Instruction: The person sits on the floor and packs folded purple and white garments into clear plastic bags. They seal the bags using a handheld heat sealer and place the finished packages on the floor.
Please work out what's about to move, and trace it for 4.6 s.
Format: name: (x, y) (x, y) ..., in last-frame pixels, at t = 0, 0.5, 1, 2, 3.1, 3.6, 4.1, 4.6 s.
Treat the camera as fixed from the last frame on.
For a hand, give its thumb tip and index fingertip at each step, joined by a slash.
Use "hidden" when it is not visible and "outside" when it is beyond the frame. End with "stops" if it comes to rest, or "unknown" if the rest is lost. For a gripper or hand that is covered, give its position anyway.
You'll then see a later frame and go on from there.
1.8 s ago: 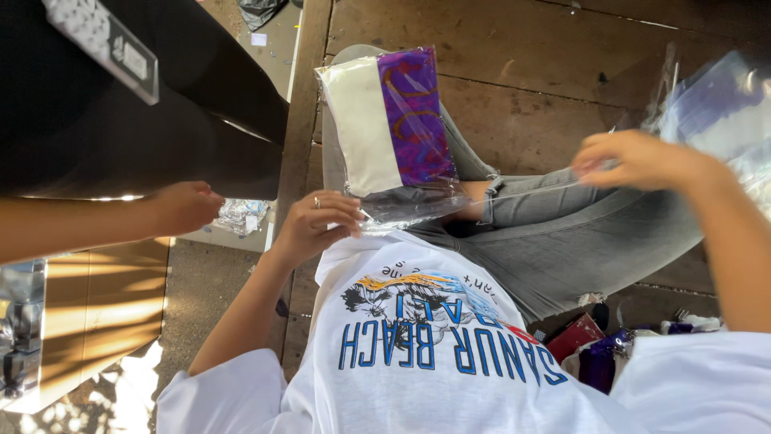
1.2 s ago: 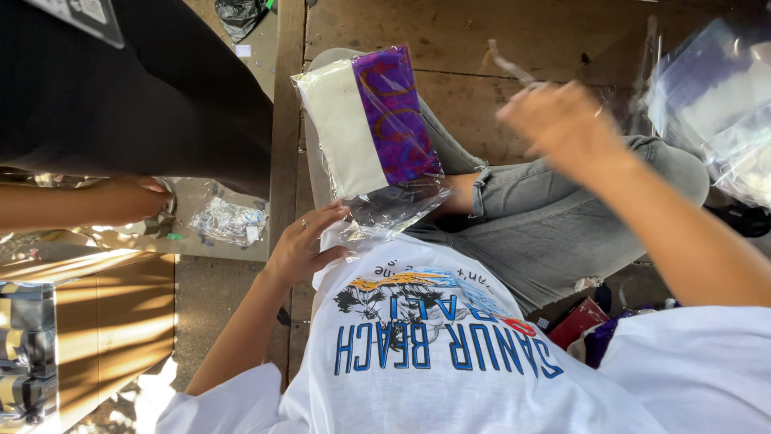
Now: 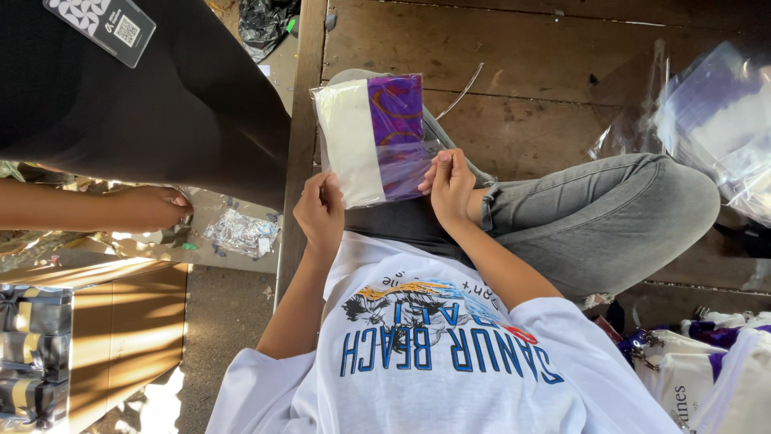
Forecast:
purple and white pouch in clear bag: (371, 140) (370, 140) (367, 141) (364, 148) (388, 168) (383, 171) (382, 177) (524, 39)
left hand: (331, 179)/(333, 181) (331, 163)/(329, 177) (326, 161)/(325, 176) (325, 163)/(324, 169) (391, 173)/(361, 126) (387, 183)/(339, 137) (325, 169)/(325, 134) (345, 169)/(337, 143)
right hand: (448, 152)/(435, 166) (435, 140)/(428, 161) (424, 142)/(419, 164) (411, 164)/(402, 142) (406, 162)/(419, 119) (408, 164)/(415, 124) (421, 166)/(426, 158) (538, 36)/(551, 44)

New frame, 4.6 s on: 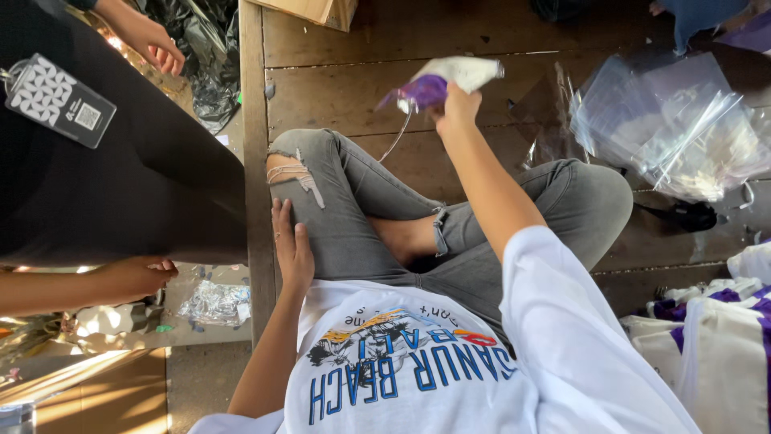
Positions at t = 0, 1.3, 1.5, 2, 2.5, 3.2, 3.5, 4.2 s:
purple and white pouch in clear bag: (443, 82) (427, 49) stops
purple and white fabric pouch: hidden (770, 390) outside (577, 204) (447, 182) (407, 203) (406, 196) (404, 197)
bunch of clear plastic bags: (657, 121) (657, 121) (657, 121) (657, 121) (657, 121) (675, 108) (716, 97) hidden
left hand: (298, 223)/(287, 199) (329, 217)/(323, 198) (348, 212)/(348, 195) (446, 207)/(474, 202) (412, 185)/(406, 172) (381, 204)/(378, 200) (380, 200)/(377, 194) (379, 200)/(374, 189)
right hand: (449, 80)/(462, 84) (709, 321)/outside (703, 335)/(768, 338) (555, 284)/(559, 260) (575, 103)/(600, 89) (606, 121)/(596, 120) (729, 99)/(719, 109) unknown

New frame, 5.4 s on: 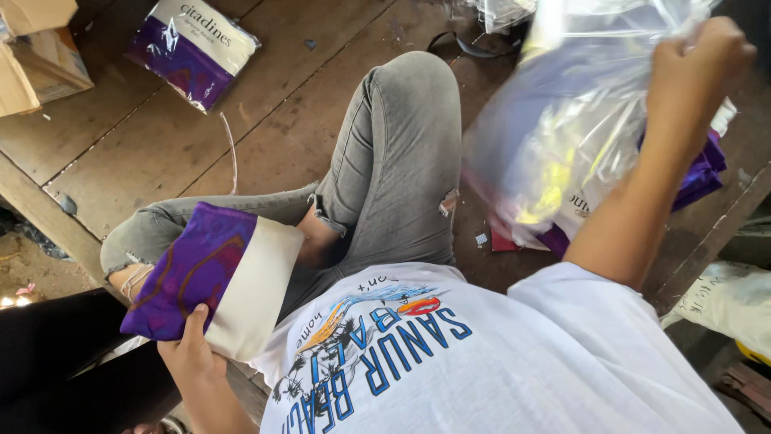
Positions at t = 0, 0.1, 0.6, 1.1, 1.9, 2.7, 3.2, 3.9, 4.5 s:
purple and white fabric pouch: (217, 282) (219, 280) (230, 273) (219, 287) (213, 300) (218, 255) stops
clear plastic bag: hidden hidden hidden (495, 119) (511, 15) (153, 286) (183, 205) (174, 241) (185, 221)
bunch of clear plastic bags: (566, 127) (596, 111) (488, 107) (498, 130) stops
left hand: (205, 304)/(185, 290) (208, 303)/(189, 288) (216, 292)/(197, 279) (205, 306)/(186, 298) (184, 327)/(122, 332) (130, 298)/(167, 278) (186, 226)/(185, 223) (140, 227)/(149, 234) (187, 224)/(168, 203)
right hand: (690, 48)/(690, 54) (719, 40)/(717, 34) (456, 112)/(454, 111) (461, 159)/(467, 127) (559, 73)/(561, 65) (256, 215)/(253, 212) (263, 176)/(280, 189) (268, 165)/(234, 197) (224, 197)/(214, 187)

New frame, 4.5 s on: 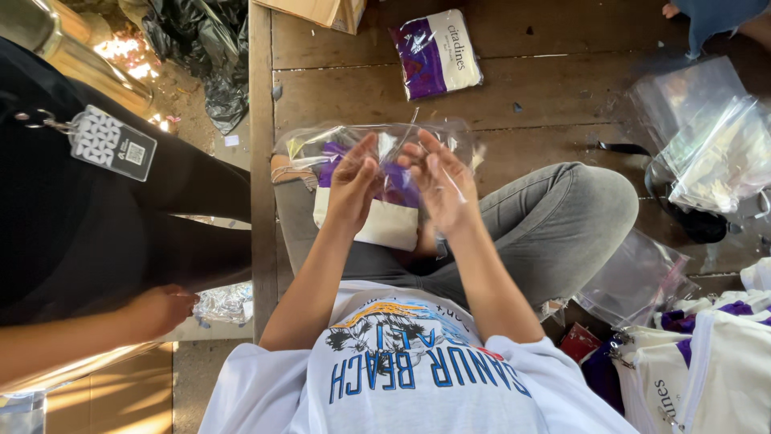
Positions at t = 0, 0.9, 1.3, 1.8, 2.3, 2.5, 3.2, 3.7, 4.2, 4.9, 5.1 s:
purple and white fabric pouch: (371, 199) (371, 199) (371, 199) (371, 199) (368, 196) (373, 197) (360, 193) (380, 171) (415, 166) (382, 182) (391, 173)
clear plastic bag: (376, 157) (396, 138) (390, 162) (319, 177) (233, 205) (194, 208) (250, 192) (215, 196) (252, 152) (321, 109) (330, 102)
left hand: (375, 160)/(371, 137) (355, 161)/(359, 138) (346, 170)/(369, 158) (301, 194)/(315, 188) (174, 214)/(191, 203) (126, 227)/(153, 205) (176, 197)/(194, 192) (142, 211)/(159, 212) (191, 155)/(212, 154) (256, 177)/(289, 99) (294, 179)/(300, 110)
right hand: (420, 161)/(415, 150) (381, 184)/(378, 152) (367, 216)/(365, 151) (336, 249)/(329, 201) (382, 205)/(385, 146) (387, 196)/(394, 164) (375, 242)/(374, 183) (397, 209)/(397, 184) (443, 200)/(454, 196) (408, 247)/(401, 210) (417, 235)/(415, 196)

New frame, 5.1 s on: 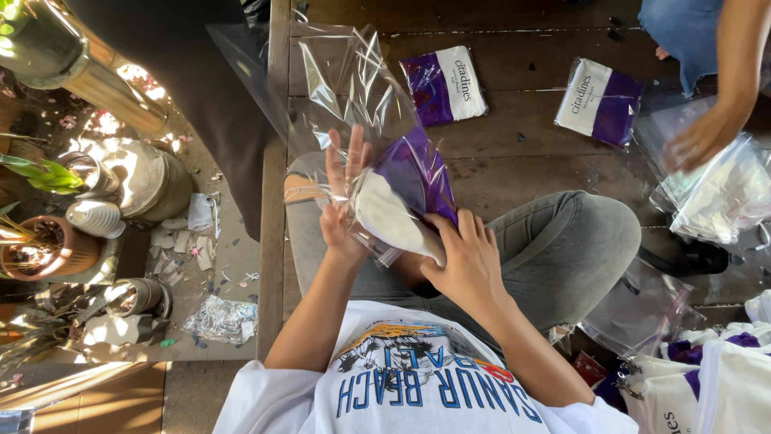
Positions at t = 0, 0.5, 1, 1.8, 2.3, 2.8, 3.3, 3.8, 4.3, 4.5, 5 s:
purple and white fabric pouch: (407, 199) (401, 192) (383, 204) (343, 208) (333, 231) (332, 172) (316, 120) (308, 171) (326, 189) (326, 190) (315, 193)
clear plastic bag: (355, 133) (339, 136) (357, 156) (327, 176) (322, 205) (332, 179) (317, 119) (310, 180) (334, 210) (335, 213) (326, 211)
left hand: (319, 202)/(326, 139) (352, 191)/(336, 153) (363, 229)/(373, 215) (308, 235)/(301, 203) (325, 281)/(279, 250) (296, 195)/(275, 171) (283, 133)/(283, 113) (249, 201)/(255, 175) (312, 263)/(324, 248) (319, 275)/(325, 263) (306, 265)/(309, 259)
right hand: (430, 258)/(429, 221) (434, 248)/(435, 202) (404, 260)/(413, 197) (394, 224)/(419, 195) (381, 240)/(389, 250) (367, 171)/(367, 180) (350, 143)/(388, 75) (365, 176)/(375, 173) (376, 231)/(366, 226) (376, 232)/(365, 230) (379, 214)/(373, 216)

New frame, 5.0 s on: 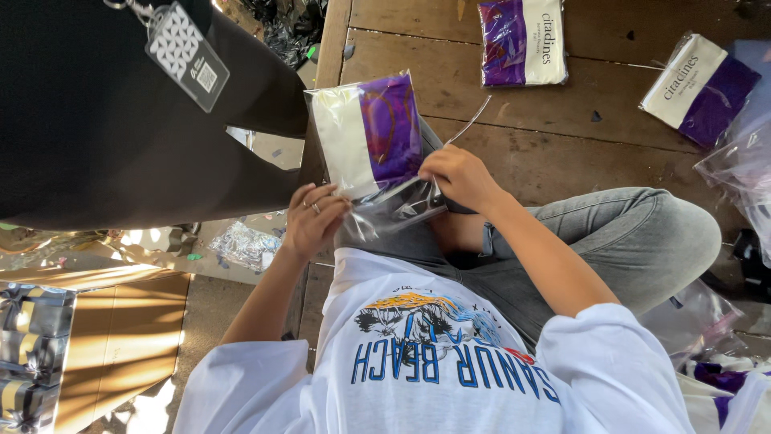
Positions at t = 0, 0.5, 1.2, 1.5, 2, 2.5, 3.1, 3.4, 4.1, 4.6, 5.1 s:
purple and white fabric pouch: (367, 135) (372, 123) (374, 121) (376, 121) (377, 120) (377, 118) (386, 123) (382, 123) (376, 127) (370, 135) (374, 136)
clear plastic bag: (373, 157) (380, 150) (390, 148) (391, 147) (395, 142) (393, 147) (400, 154) (396, 149) (385, 151) (377, 155) (373, 139)
thin adhesive liner strip: hidden hidden hidden hidden hidden (429, 215) hidden hidden hidden (572, 176) (572, 176)
left hand: (345, 209)/(348, 204) (344, 209)/(343, 209) (369, 228)/(367, 230) (377, 220)/(371, 218) (392, 213)/(388, 212) (391, 231)/(391, 226) (400, 242)/(397, 238) (403, 242)/(401, 227) (375, 213)/(379, 210) (328, 205)/(339, 203) (318, 167)/(324, 178)
right hand: (428, 170)/(422, 172) (450, 150)/(447, 157) (368, 230)/(371, 223) (378, 227)/(385, 225) (394, 220)/(403, 222) (476, 215)/(475, 210) (723, 194)/(723, 221) (738, 232)/(744, 253) (451, 167)/(452, 156) (431, 208)/(424, 202) (443, 136)/(432, 136)

